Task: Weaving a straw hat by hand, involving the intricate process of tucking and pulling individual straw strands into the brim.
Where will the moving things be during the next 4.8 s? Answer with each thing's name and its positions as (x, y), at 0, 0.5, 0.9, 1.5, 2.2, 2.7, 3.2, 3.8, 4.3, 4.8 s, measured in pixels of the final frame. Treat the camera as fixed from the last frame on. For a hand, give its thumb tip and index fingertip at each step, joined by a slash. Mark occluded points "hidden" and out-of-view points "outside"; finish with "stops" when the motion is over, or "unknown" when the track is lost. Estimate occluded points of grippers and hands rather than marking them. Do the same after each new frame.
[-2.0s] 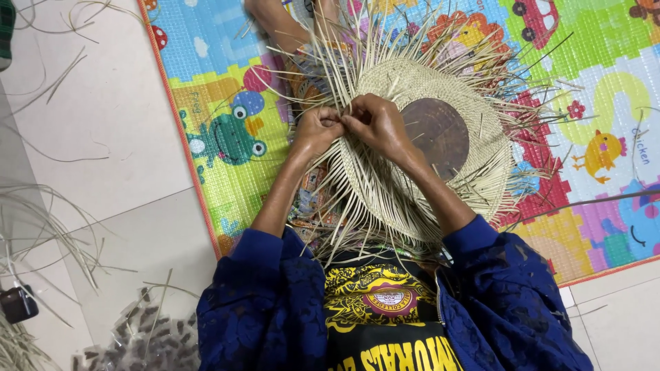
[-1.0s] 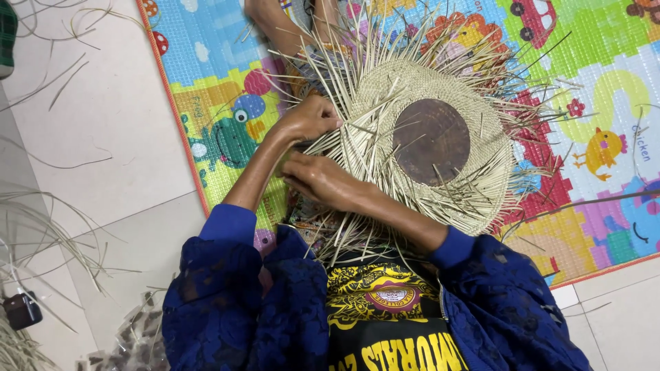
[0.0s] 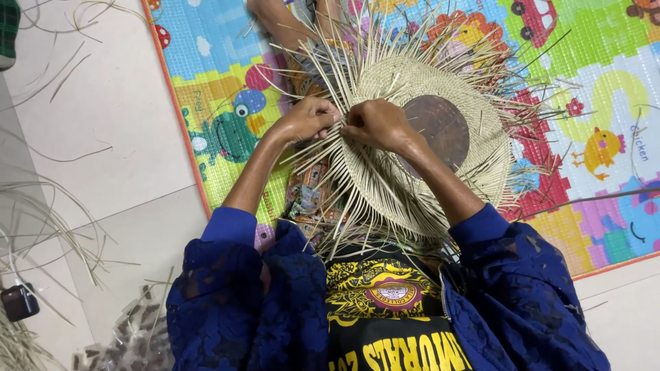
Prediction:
left hand: (333, 119)/(336, 120) (338, 120)/(338, 119) (337, 123)/(338, 124) (336, 117)/(339, 121) (339, 119)/(336, 112) (342, 120)/(336, 122) (343, 115)/(338, 111) (341, 115)/(336, 114) (350, 123)/(337, 123) (347, 120)/(337, 117)
right hand: (349, 132)/(354, 130) (358, 114)/(365, 111) (357, 120)/(343, 112) (346, 120)/(345, 115) (345, 120)/(346, 109) (345, 106)/(342, 101) (347, 105)/(347, 100) (351, 132)/(350, 131) (353, 121)/(347, 112) (346, 119)/(340, 106)

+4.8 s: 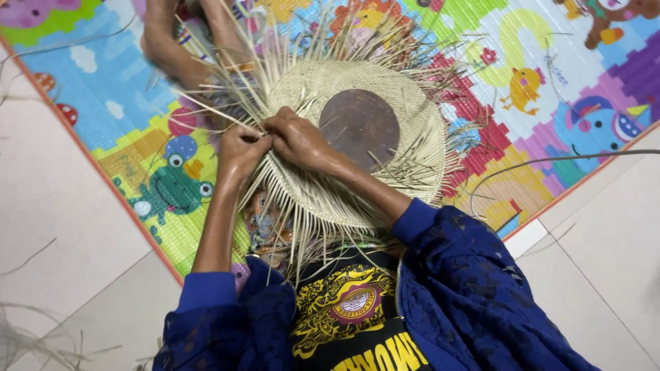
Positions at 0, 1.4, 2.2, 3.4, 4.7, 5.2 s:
left hand: (275, 140)/(266, 139) (268, 151)/(269, 146) (272, 145)/(271, 142) (264, 146)/(270, 141) (273, 143)/(272, 141) (271, 142)/(273, 143)
right hand: (274, 140)/(264, 128) (276, 134)/(279, 125) (268, 132)/(265, 131) (282, 141)/(289, 141) (287, 128)/(295, 126) (281, 141)/(273, 134)

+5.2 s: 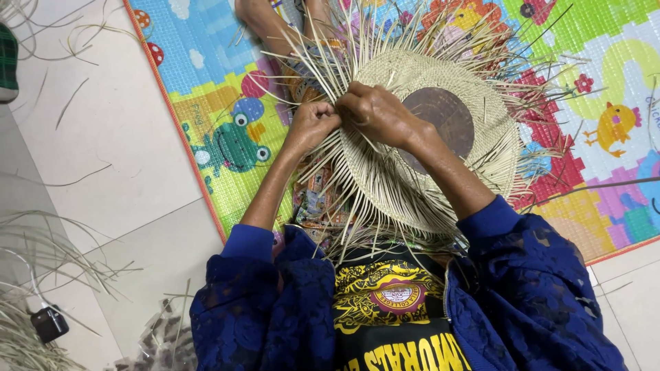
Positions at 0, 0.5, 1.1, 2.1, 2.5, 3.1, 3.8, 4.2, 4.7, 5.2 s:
left hand: (337, 120)/(338, 121) (336, 121)/(339, 122) (337, 118)/(340, 120) (337, 115)/(332, 121) (338, 113)/(335, 110) (340, 106)/(340, 126) (341, 110)/(334, 118) (342, 124)/(336, 128) (341, 142)/(343, 152) (343, 137)/(347, 142)
right hand: (349, 121)/(343, 112) (348, 125)/(348, 123) (346, 113)/(344, 99) (346, 96)/(342, 87) (347, 110)/(351, 109) (355, 117)/(356, 120) (429, 168)/(417, 156) (420, 131)/(437, 116) (405, 121)/(426, 96) (423, 132)/(441, 108)

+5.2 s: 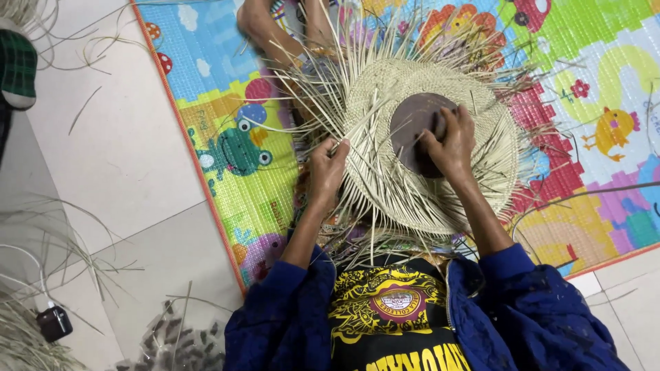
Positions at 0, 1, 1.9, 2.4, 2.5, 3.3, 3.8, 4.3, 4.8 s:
left hand: (343, 141)/(346, 146) (343, 150)/(342, 142) (331, 154)/(339, 154) (335, 158)/(336, 157) (342, 157)/(340, 156) (331, 158)/(337, 150) (336, 155)/(341, 151) (339, 154)/(344, 153) (334, 155)/(339, 153)
right hand: (422, 135)/(440, 112) (346, 146)/(338, 143) (318, 223)/(312, 206) (317, 187)/(294, 167) (340, 150)/(329, 143) (354, 155)/(357, 153) (353, 153)/(351, 149) (344, 170)/(352, 186) (332, 138)/(344, 166)

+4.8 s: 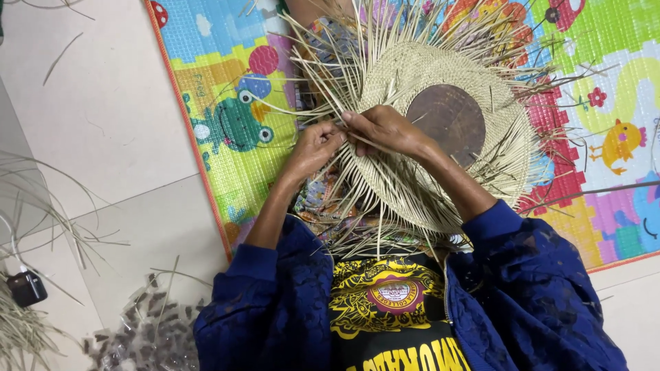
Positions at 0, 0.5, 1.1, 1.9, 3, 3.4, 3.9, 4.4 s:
right hand: (345, 117)/(352, 148) (358, 126)/(365, 123) (375, 119)/(364, 120) (349, 136)/(347, 132) (354, 135)/(351, 132) (342, 115)/(340, 110) (347, 128)/(349, 120) (359, 140)/(358, 137)

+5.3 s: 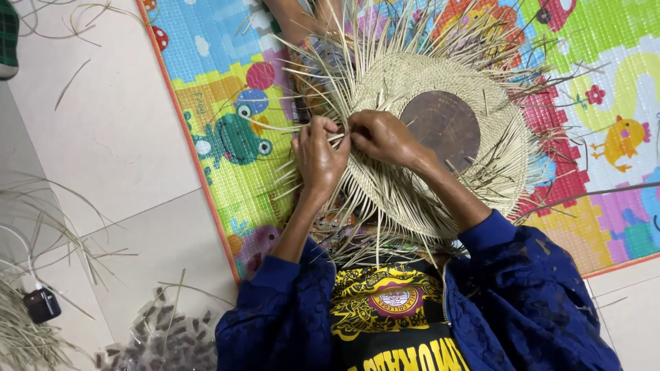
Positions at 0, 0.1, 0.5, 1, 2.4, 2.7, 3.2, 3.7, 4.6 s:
left hand: (346, 138)/(331, 130) (349, 136)/(333, 128) (351, 138)/(343, 137) (335, 146)/(344, 141) (337, 148)/(343, 141) (345, 146)/(348, 146) (344, 147)/(347, 146) (342, 142)/(346, 148) (341, 131)/(341, 132)
right hand: (355, 137)/(350, 132) (360, 138)/(356, 132) (368, 144)/(359, 130) (356, 139)/(358, 132) (358, 142)/(365, 139) (362, 128)/(371, 125) (350, 137)/(350, 130) (358, 144)/(355, 138) (355, 133)/(353, 128)

